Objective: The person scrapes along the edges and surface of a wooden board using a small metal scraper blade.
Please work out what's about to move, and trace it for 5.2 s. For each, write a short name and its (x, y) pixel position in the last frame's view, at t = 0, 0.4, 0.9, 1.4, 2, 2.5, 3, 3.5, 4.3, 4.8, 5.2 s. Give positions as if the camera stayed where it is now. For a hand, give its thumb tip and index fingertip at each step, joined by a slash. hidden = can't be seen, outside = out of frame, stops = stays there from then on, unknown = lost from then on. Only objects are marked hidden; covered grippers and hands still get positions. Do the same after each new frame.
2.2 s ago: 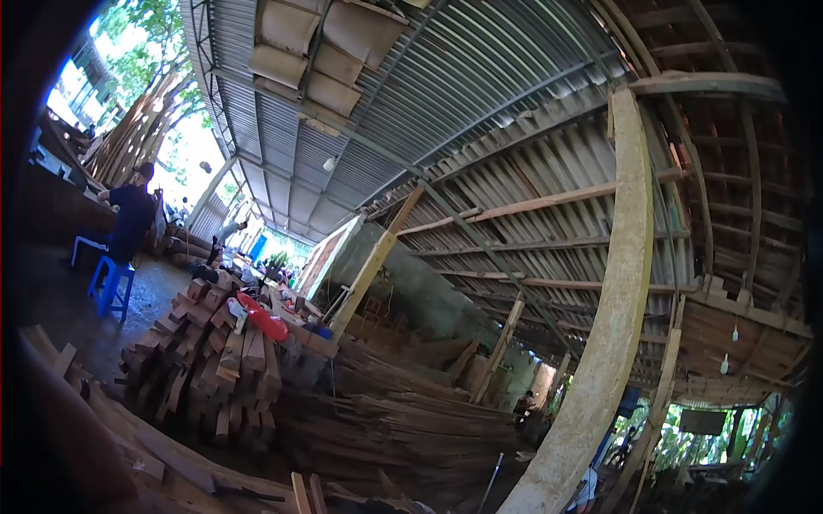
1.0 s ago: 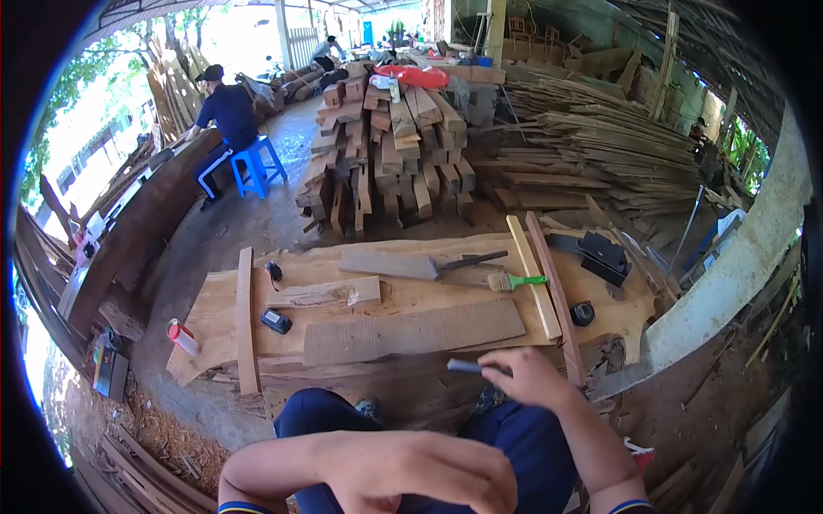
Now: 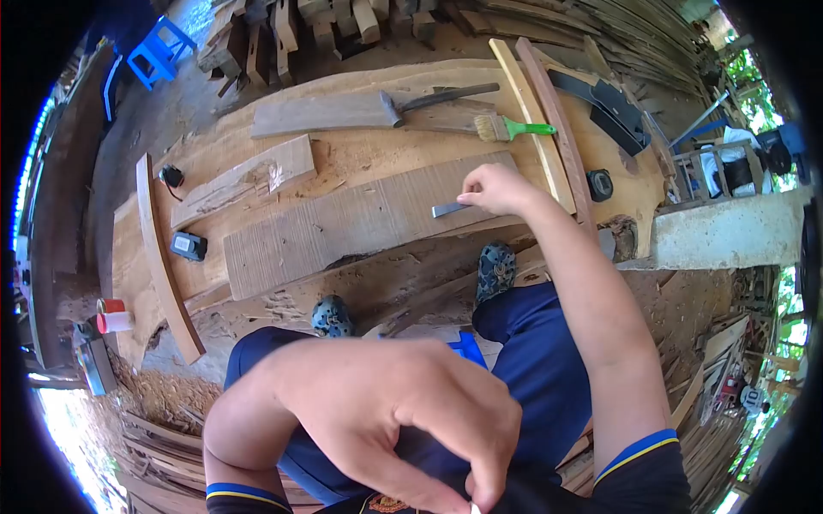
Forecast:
small metal scraper blade: (453, 207) (477, 205) (484, 214) (483, 214) (476, 210) (429, 228) (427, 210) (495, 173) (500, 180) (512, 194) (505, 177)
left hand: (459, 513)/(472, 496) (331, 245)/(321, 217) (356, 246)/(354, 222) (381, 253)/(380, 237) (337, 246)/(330, 226) (338, 236)/(334, 233) (347, 242)/(341, 228) (326, 470)/(435, 417) outside (422, 270)/(431, 247) (302, 220)/(290, 202)
right hand: (463, 204)/(470, 203) (485, 207)/(496, 204) (492, 210)/(504, 206) (496, 213)/(505, 209) (487, 212)/(495, 210) (440, 223)/(445, 221) (437, 212)/(449, 207) (504, 180)/(514, 179) (512, 199)/(518, 192) (533, 189)/(534, 185) (513, 159)/(517, 159)

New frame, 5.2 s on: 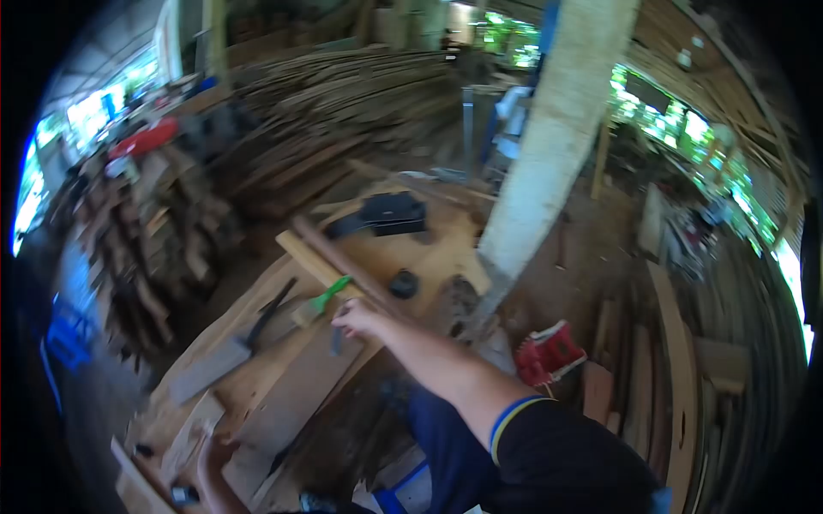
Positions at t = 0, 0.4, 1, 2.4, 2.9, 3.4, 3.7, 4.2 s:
small metal scraper blade: (337, 338) (332, 331) (324, 333) (311, 351) (305, 349) (318, 352) (317, 364) (319, 376)
left hand: (241, 443)/(228, 435) (249, 448)/(230, 428) (250, 451)/(231, 430) (288, 456)/(261, 400) unknown
right hand: (332, 323)/(336, 319) (329, 319)/(332, 317) (323, 321)/(327, 317) (322, 355)/(312, 349) (316, 354)/(308, 348) (322, 356)/(311, 346) (325, 366)/(315, 360) (328, 373)/(318, 369)

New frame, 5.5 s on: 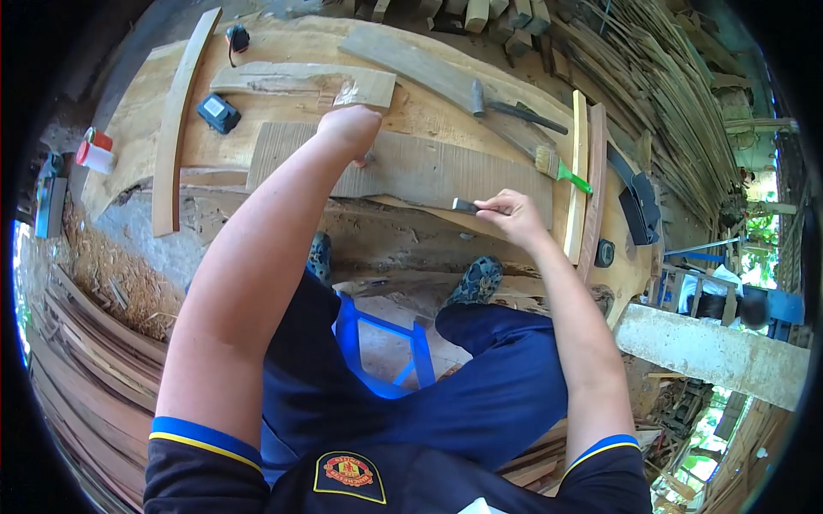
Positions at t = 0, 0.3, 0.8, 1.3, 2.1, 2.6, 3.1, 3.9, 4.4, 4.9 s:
small metal scraper blade: (469, 207) (488, 208) (516, 213) (519, 205) (406, 173) (390, 169) (389, 171) (390, 172) (389, 171) (403, 185)
left hand: (354, 166)/(365, 136) (356, 164)/(365, 134) (345, 158)/(351, 149) (375, 172)/(372, 150) (324, 180)/(350, 127) stops
right hand: (479, 216)/(477, 205) (496, 218)/(495, 206) (523, 220)/(525, 213) (529, 218)/(529, 204) (428, 190)/(433, 185) (404, 194)/(403, 183) (403, 194)/(401, 187) (416, 206)/(401, 184) (412, 204)/(400, 184) (418, 216)/(416, 190)

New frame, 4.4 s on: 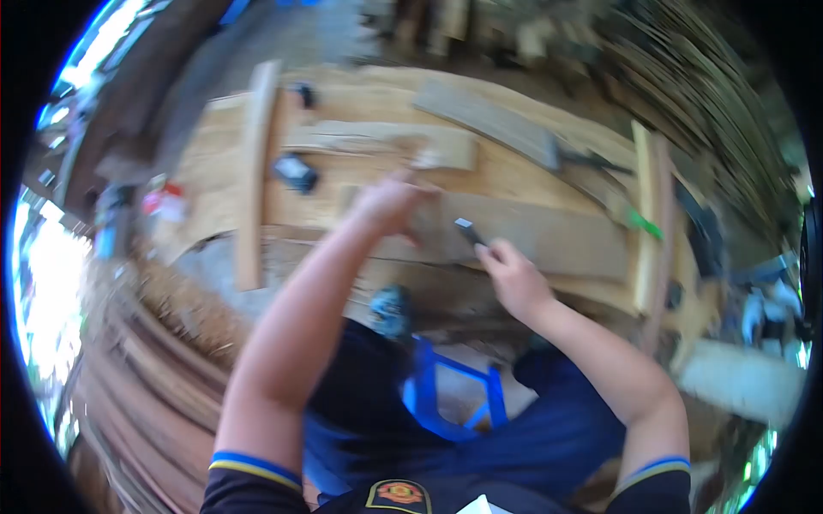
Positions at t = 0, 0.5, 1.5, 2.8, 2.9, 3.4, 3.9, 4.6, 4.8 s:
small metal scraper blade: (472, 235) (486, 248) (468, 233) (460, 228) (461, 228) (458, 225) (458, 224) (457, 222) (465, 225)
left hand: (413, 247)/(438, 193) (409, 248)/(432, 190) (404, 241)/(431, 188) (427, 258)/(443, 203) stops
right hand: (495, 268)/(483, 248) (500, 279)/(498, 253) (492, 267)/(479, 241) (479, 266)/(470, 235) (480, 266)/(470, 235) (473, 250)/(477, 239) (467, 245)/(467, 235) (477, 227)/(467, 216) (490, 244)/(475, 229)

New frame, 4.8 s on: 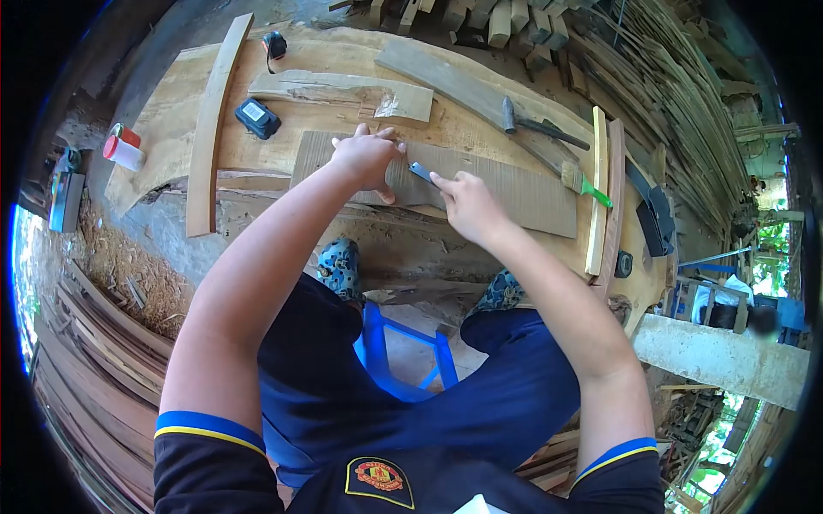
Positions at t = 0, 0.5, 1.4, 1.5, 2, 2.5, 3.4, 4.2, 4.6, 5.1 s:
small metal scraper blade: (424, 173) (419, 171) (448, 188) (451, 191) (468, 201) (533, 224) (548, 227) (508, 217) (538, 216) (563, 218)
left hand: (383, 203)/(402, 151) (382, 202)/(403, 150) (385, 198)/(401, 152) (384, 199)/(401, 152) (385, 203)/(404, 147) (417, 183)/(422, 156) (396, 164)/(378, 162) (393, 168)/(381, 166) (386, 164)/(378, 164) (377, 176)/(360, 179)
right hand: (449, 193)/(435, 179) (439, 192)/(431, 178) (426, 169)/(424, 169) (425, 166)/(422, 168) (488, 213)/(479, 198) (549, 234)/(543, 224) (558, 230)/(561, 231) (515, 220)/(522, 221) (541, 218)/(551, 224) (573, 228)/(574, 219)

